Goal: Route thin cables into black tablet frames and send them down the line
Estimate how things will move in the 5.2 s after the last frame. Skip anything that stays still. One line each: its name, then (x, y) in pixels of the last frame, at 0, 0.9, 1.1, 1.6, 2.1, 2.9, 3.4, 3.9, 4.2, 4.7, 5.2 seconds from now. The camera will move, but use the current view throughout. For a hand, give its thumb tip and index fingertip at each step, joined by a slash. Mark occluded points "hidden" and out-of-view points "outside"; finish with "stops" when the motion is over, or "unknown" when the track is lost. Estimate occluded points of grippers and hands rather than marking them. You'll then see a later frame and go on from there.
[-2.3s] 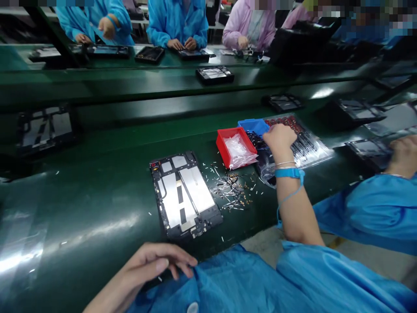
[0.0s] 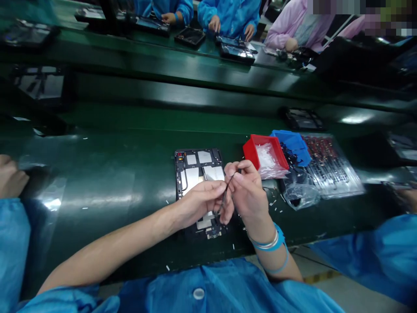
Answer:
thin black cable: (229, 181) (226, 184) (224, 186) (219, 190) (213, 196) (184, 176) (185, 177) (188, 175) (188, 174) (187, 175) (188, 171)
left hand: (231, 184)/(227, 200) (225, 189)/(227, 172) (222, 189)/(226, 167) (221, 185)/(220, 162) (186, 196)/(187, 171) (173, 217)/(182, 196) (168, 212)/(181, 196) (166, 210)/(180, 196) (169, 207)/(185, 192) (174, 206)/(187, 193) (177, 196)/(190, 188)
right hand: (232, 173)/(235, 169) (229, 186)/(226, 179) (225, 188)/(222, 186) (273, 161)/(272, 152) (213, 191)/(208, 195) (184, 181)/(186, 178) (185, 181)/(186, 179) (187, 176)/(189, 178) (187, 177)/(188, 177) (189, 177)/(187, 178) (196, 169)/(193, 162)

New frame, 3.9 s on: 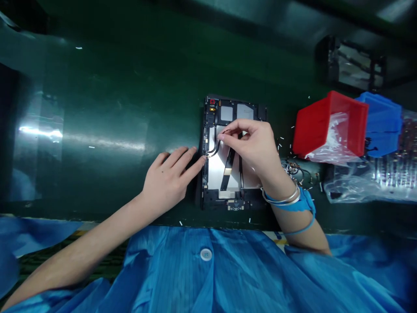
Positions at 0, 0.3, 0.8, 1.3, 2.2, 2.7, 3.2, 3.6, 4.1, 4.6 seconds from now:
black tablet frame: (234, 154) (234, 154) (234, 154) (234, 154) (218, 125) (212, 50) outside outside stops
left hand: (184, 171)/(203, 159) (189, 168)/(211, 155) (194, 168)/(212, 157) (200, 158)/(217, 151) (182, 146)/(184, 114) unknown
right hand: (218, 135)/(219, 137) (217, 136)/(218, 137) (218, 136)/(216, 137) (235, 127)/(230, 116) (294, 166)/(282, 144) (327, 206)/(318, 202) (319, 200)/(310, 198) (377, 157)/(371, 150) (384, 134)/(373, 134) outside

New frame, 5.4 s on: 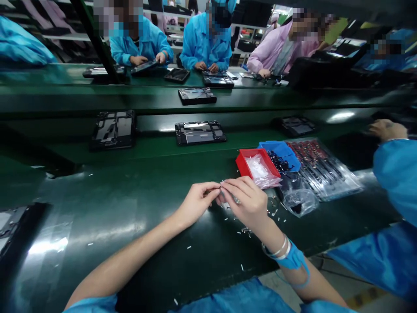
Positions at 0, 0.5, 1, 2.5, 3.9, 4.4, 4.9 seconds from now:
black tablet frame: (200, 132) (200, 132) (200, 132) (181, 138) (199, 207) stops
thin black cable: (222, 184) (219, 187) (216, 189) (237, 185) (182, 199) (183, 196) (182, 199)
left hand: (223, 191)/(227, 197) (214, 185)/(220, 176) (214, 194)/(220, 172) (26, 192)/(44, 187) (163, 230)/(175, 219) (161, 232)/(174, 222) (164, 230)/(176, 220)
right hand: (225, 189)/(220, 188) (256, 164)/(253, 163) (216, 190)/(214, 192) (239, 183)/(235, 183) (181, 201)/(182, 202) stops

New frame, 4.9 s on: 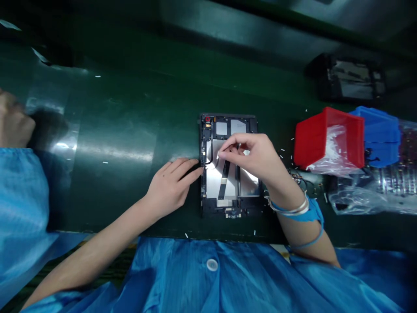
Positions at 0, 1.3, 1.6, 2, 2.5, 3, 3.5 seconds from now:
left hand: (187, 178)/(202, 171) (186, 181)/(193, 169) (191, 184)/(202, 171) (194, 184)/(204, 170) (193, 182)/(202, 169) (208, 184)/(212, 166) (207, 185)/(214, 165)

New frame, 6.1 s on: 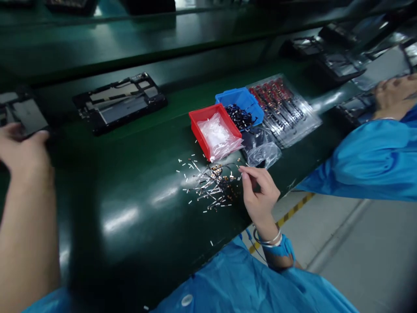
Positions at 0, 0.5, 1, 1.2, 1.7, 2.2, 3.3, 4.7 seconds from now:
black tablet frame: (121, 102) (129, 94) (130, 169) (131, 203) (163, 216) stops
thin black cable: hidden hidden (267, 112) (251, 119) (138, 248) (154, 198) (134, 216) (124, 227)
right hand: (245, 173)/(240, 169) (247, 121)/(243, 122) (267, 113)/(264, 114) (252, 119)/(246, 120) (157, 219)/(141, 236) (169, 192)/(149, 194) (152, 201)/(144, 207) (133, 223)/(133, 225)

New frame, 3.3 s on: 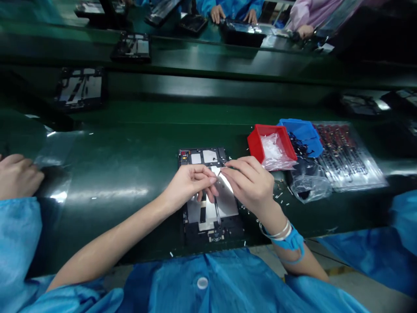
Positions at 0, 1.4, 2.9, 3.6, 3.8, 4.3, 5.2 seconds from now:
black tablet frame: (209, 197) (209, 197) (209, 197) (209, 197) (209, 197) (209, 197) (201, 137)
thin black cable: (219, 173) (188, 183) (191, 174) (190, 174) (190, 171) (190, 171) hidden
left hand: (220, 180)/(215, 182) (170, 206)/(182, 196) (175, 202)/(192, 195) (176, 203)/(194, 195) (177, 201)/(195, 190) (174, 205)/(179, 183) unknown
right hand: (227, 171)/(219, 173) (191, 185)/(191, 186) (192, 179)/(192, 179) (192, 178)/(191, 179) (199, 167)/(198, 163) (231, 189)/(231, 179) (298, 220)/(293, 216)

